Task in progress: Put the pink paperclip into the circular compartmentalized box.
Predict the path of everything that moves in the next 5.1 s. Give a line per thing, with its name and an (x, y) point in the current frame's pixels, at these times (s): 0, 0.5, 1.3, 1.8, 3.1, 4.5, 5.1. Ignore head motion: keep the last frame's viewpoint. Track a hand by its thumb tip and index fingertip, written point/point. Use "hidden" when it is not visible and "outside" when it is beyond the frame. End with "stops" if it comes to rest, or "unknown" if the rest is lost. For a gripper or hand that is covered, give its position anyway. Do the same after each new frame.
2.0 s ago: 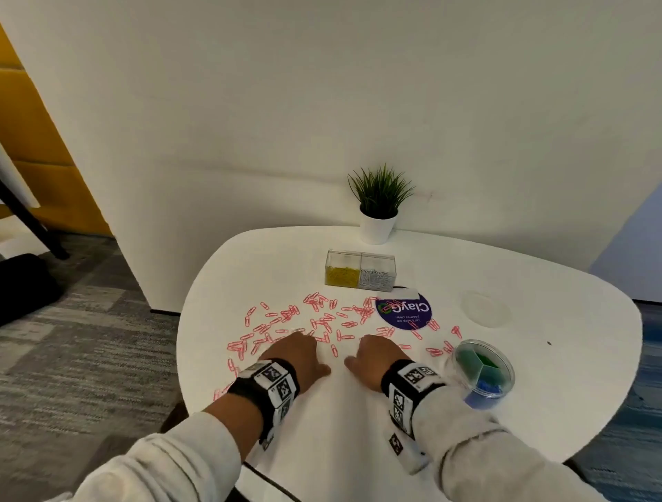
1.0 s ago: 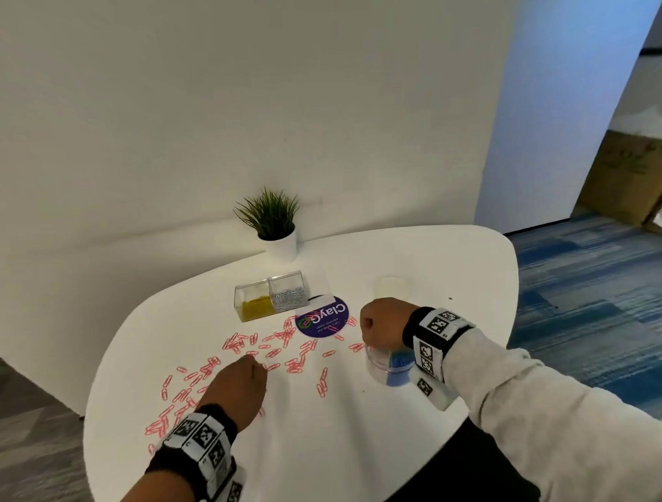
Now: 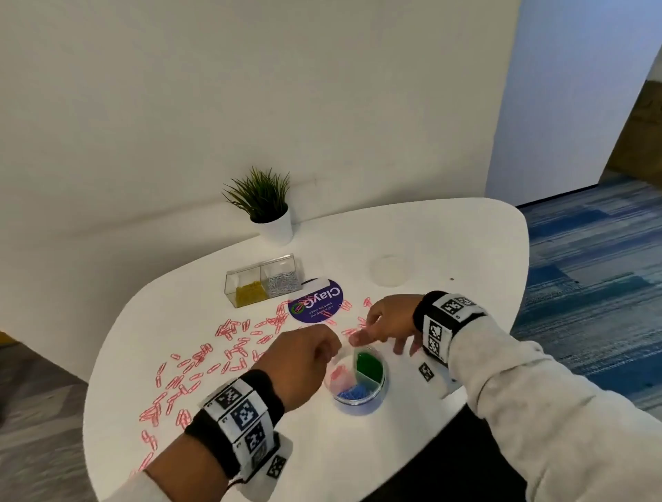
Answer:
left hand: (315, 352)/(332, 354) (138, 464)/(132, 451) (187, 460)/(191, 462) (223, 403)/(225, 407) (172, 430)/(183, 422) (208, 434)/(205, 449) (280, 372)/(275, 380)
right hand: (357, 340)/(373, 327) (375, 311)/(371, 309) (381, 331)/(379, 335) (341, 351)/(336, 359) (371, 328)/(365, 330) (321, 373)/(322, 375) (337, 365)/(332, 358)

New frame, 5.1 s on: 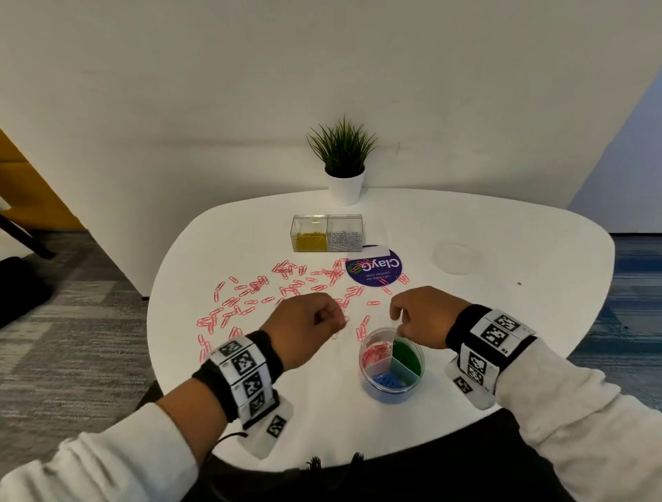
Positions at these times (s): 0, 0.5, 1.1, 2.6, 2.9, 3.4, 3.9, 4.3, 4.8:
left hand: (346, 319)/(341, 325) (310, 328)/(321, 326) (253, 371)/(272, 355) (228, 340)/(222, 335) (231, 336)/(237, 336) (337, 331)/(341, 331) (353, 348)/(357, 351) (217, 327)/(219, 328) (228, 361)/(232, 362)
right hand: (396, 330)/(392, 322) (383, 311)/(370, 312) (374, 305)/(369, 305) (359, 327)/(344, 329) (399, 303)/(392, 295) (407, 313)/(401, 309) (425, 273)/(422, 274) (406, 273)/(408, 274) (355, 344)/(358, 345)

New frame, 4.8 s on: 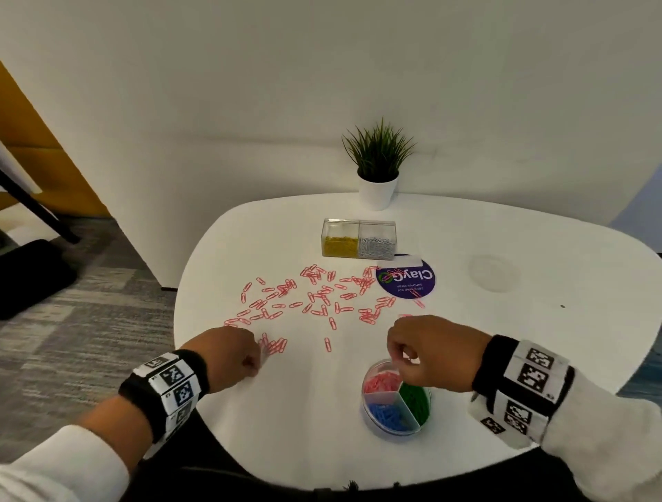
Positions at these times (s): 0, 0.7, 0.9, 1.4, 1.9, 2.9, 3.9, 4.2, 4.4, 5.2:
left hand: (256, 367)/(259, 368) (389, 370)/(389, 368) (382, 364)/(390, 363) (263, 336)/(265, 321) (261, 333)/(251, 341) (269, 345)/(259, 348) (377, 365)/(384, 360) (374, 353)/(385, 348) (378, 354)/(390, 344) (279, 351)/(287, 326)
right hand: (394, 363)/(397, 364) (418, 310)/(411, 309) (404, 315)/(402, 316) (437, 285)/(434, 287) (416, 288)/(423, 291) (414, 309)/(424, 309) (395, 367)/(397, 362) (388, 356)/(380, 356) (403, 345)/(388, 341) (391, 301)/(388, 302)

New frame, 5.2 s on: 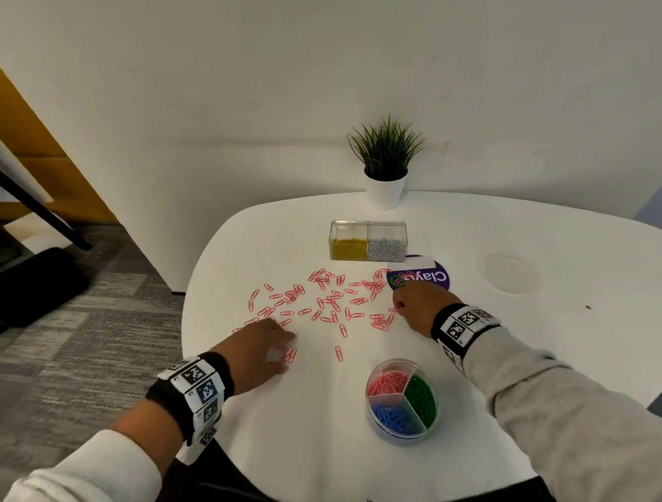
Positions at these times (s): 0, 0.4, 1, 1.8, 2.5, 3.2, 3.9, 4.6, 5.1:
left hand: (288, 361)/(295, 334) (288, 352)/(288, 359) (276, 345)/(283, 346) (373, 398)/(379, 402) (317, 368)/(343, 346) (333, 354)/(333, 358) (319, 346)/(321, 346) (293, 359)/(309, 359) (374, 348)/(365, 331)
right hand: (403, 306)/(401, 306) (420, 312)/(413, 310) (409, 357)/(400, 359) (401, 314)/(399, 302) (384, 320)/(383, 321) (371, 386)/(359, 382) (417, 324)/(405, 325) (381, 330)/(377, 328) (389, 333)/(389, 326)

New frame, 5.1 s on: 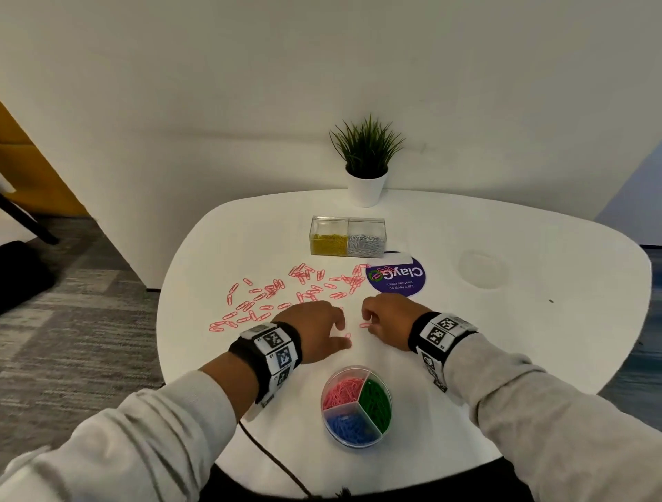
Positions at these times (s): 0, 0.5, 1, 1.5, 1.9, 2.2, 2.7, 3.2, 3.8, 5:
pink paperclip: (348, 336) (348, 336) (344, 352) (339, 373) hidden hidden hidden hidden hidden hidden
left hand: (352, 340)/(344, 324) (336, 340)/(336, 326) (333, 339)/(335, 339) (333, 369)/(339, 369) (339, 387)/(364, 375) (274, 311)/(287, 302) (237, 327)/(242, 315) (242, 332)/(247, 335) (247, 345)/(254, 348) (336, 374)/(345, 371)
right hand: (367, 326)/(367, 319) (367, 334)/(369, 328) (350, 372)/(336, 374) (382, 325)/(363, 328) (416, 302)/(409, 288) (379, 285)/(372, 263) (386, 305)/(380, 298) (399, 338)/(391, 329) (392, 348)/(384, 346) (386, 327)/(371, 333)

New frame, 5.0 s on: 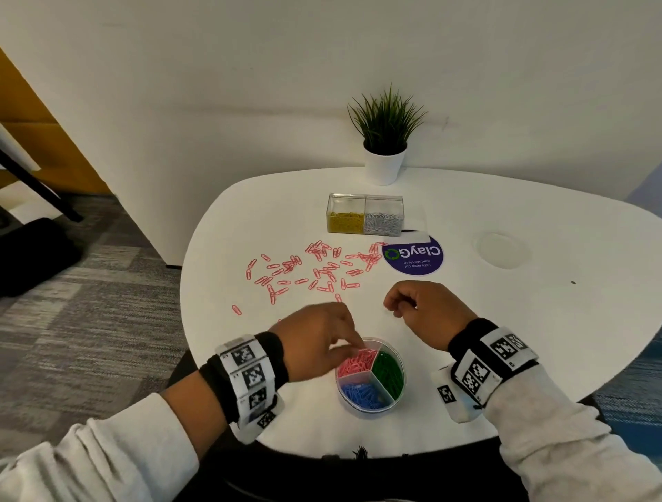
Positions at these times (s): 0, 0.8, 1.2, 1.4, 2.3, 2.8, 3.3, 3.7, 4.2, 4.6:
left hand: (353, 346)/(362, 343) (245, 309)/(247, 312) (227, 278)/(237, 271) (231, 266)/(239, 261) (266, 271)/(270, 267) (324, 320)/(336, 320) (366, 365)/(380, 360) (347, 337)/(362, 339) (265, 256)/(274, 250) (252, 255)/(257, 258)
right hand: (403, 303)/(388, 309) (376, 262)/(367, 256) (385, 247)/(387, 250) (421, 216)/(428, 216) (382, 269)/(392, 271) (356, 345)/(344, 343) (405, 302)/(398, 304) (400, 259)/(385, 247) (388, 243)/(382, 242) (371, 252)/(374, 252)

